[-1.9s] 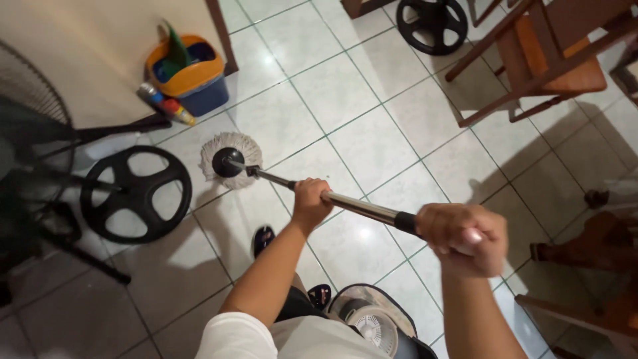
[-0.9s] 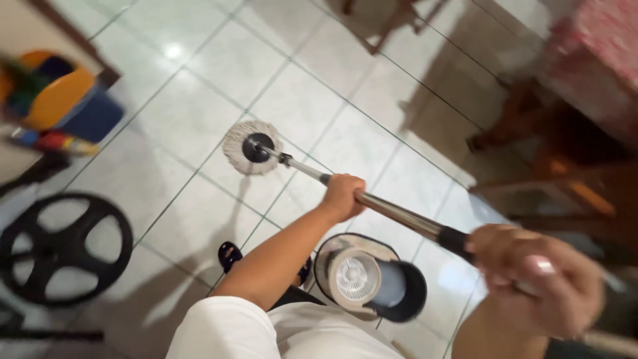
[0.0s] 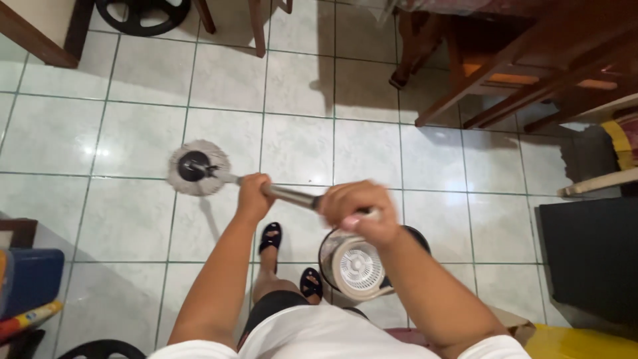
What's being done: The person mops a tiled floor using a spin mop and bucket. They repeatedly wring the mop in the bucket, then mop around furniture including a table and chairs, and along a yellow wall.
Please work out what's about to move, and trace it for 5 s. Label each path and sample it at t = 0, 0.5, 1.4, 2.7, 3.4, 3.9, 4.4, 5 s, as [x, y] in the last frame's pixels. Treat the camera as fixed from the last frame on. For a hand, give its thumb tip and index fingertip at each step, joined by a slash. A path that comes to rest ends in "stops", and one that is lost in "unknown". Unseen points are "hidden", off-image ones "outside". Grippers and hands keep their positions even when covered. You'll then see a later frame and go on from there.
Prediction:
spin mop with metal handle: [253, 185] [260, 108] [232, 88] [287, 165] [72, 185] [83, 126] [128, 129] [18, 144]
left hand: [276, 190]/[270, 189] [294, 141]/[297, 133] [260, 125]/[258, 121] [337, 168]/[322, 176] [143, 178]/[138, 178] [150, 143]/[147, 133] [200, 135]/[196, 145] [112, 149]/[106, 150]
right hand: [344, 224]/[344, 231] [318, 128]/[325, 152] [272, 119]/[274, 138] [365, 243]/[370, 248] [83, 208]/[118, 208] [63, 149]/[90, 160] [117, 196]/[136, 202] [11, 188]/[40, 191]

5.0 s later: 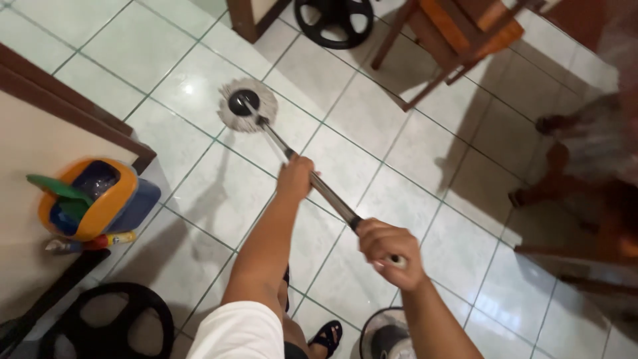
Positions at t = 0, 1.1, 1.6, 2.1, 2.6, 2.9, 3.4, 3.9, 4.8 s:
spin mop with metal handle: [297, 164] [333, 247] [466, 262] [559, 289] outside outside outside outside outside
wooden dining chair with carved back: [598, 244] [598, 244] [598, 244] [598, 244] [598, 244] [598, 244] [598, 244] [598, 244] outside
left hand: [319, 176]/[312, 172] [346, 225]/[347, 225] [444, 250]/[448, 246] [510, 302]/[525, 300] outside outside outside outside outside
right hand: [372, 266]/[372, 268] outside outside outside outside outside outside outside outside

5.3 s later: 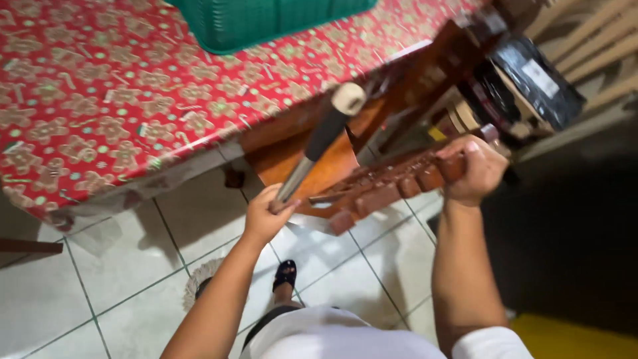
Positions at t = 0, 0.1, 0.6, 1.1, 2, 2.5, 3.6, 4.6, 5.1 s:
spin mop with metal handle: [275, 206] [288, 225] [337, 273] [409, 276] [436, 289] [414, 212] [376, 256] [365, 227] [392, 240]
wooden dining chair with carved back: [349, 184] [352, 187] [404, 290] outside [471, 342] stops
left hand: [300, 204]/[291, 196] [310, 220]/[303, 211] [350, 268]/[343, 271] [417, 280]/[405, 283] [402, 281]/[401, 277] [417, 220]/[423, 220] [366, 290]/[361, 279] [346, 239]/[351, 232] [373, 247]/[383, 252]
right hand: [468, 140]/[439, 158] [480, 154]/[447, 173] outside/[614, 319] outside outside outside outside [430, 332]/[413, 334] outside

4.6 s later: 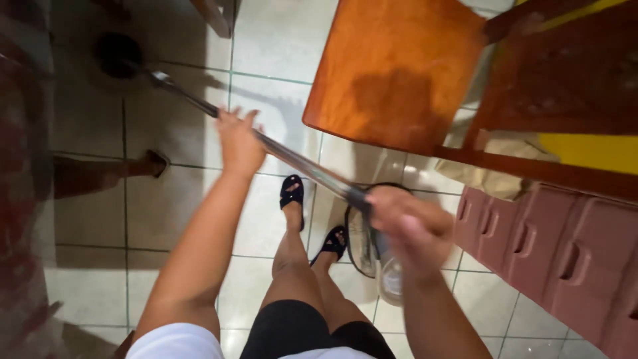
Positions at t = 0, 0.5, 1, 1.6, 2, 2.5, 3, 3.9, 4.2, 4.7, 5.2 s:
spin mop with metal handle: [244, 130] [278, 120] [344, 179] [172, 144] [211, 163] [319, 265] [259, 201] [281, 319] [269, 324] [261, 269] [289, 238]
left hand: [262, 128]/[258, 115] [289, 112]/[302, 104] [379, 170]/[364, 179] [212, 131]/[203, 139] [248, 137]/[238, 147] [339, 202]/[331, 214] [281, 159]/[278, 164] [314, 228]/[307, 225] [302, 230]/[301, 234] [308, 202]/[301, 213] [323, 200]/[320, 195]
right hand: [407, 225]/[391, 239] [467, 264]/[443, 282] outside [310, 198]/[313, 219] [373, 240]/[373, 262] outside outside unknown

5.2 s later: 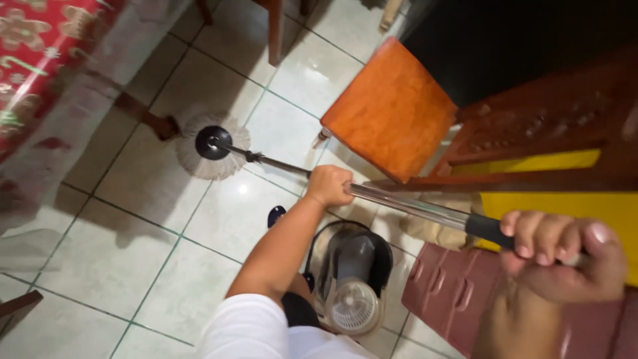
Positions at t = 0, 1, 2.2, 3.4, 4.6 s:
spin mop with metal handle: [331, 182] [334, 184] [247, 212] [97, 227] [278, 130]
left hand: [348, 191]/[347, 186] [326, 178]/[326, 178] [254, 197]/[244, 207] [166, 207]/[159, 215] [320, 115]/[304, 120]
right hand: [597, 235]/[563, 259] [557, 217]/[548, 245] [308, 60]/[330, 105] outside/[33, 101] outside/[450, 41]

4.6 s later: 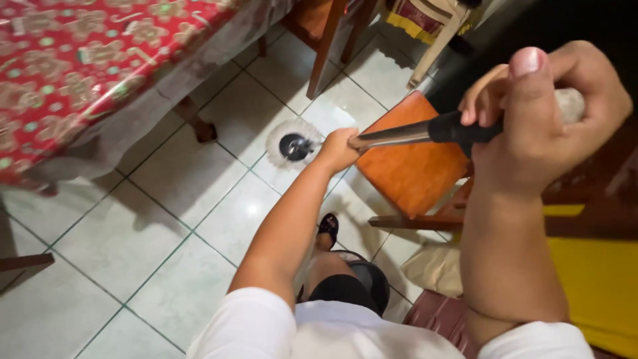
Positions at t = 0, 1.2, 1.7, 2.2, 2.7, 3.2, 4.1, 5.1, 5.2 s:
spin mop with metal handle: [346, 145] [365, 273] [416, 239] [380, 202] [286, 198] [139, 172] [9, 18] outside outside
wooden dining chair with carved back: [464, 175] [464, 175] [464, 175] [446, 196] [391, 156] [318, 114] [248, 13] [232, 1] [227, 5]
left hand: [365, 147]/[350, 147] [430, 228]/[435, 191] [473, 228]/[467, 223] [432, 168]/[429, 167] [344, 145]/[343, 139] [187, 110]/[195, 103] outside outside outside
right hand: [525, 48]/[523, 98] [604, 186]/[535, 146] outside outside outside/[556, 19] outside outside outside outside

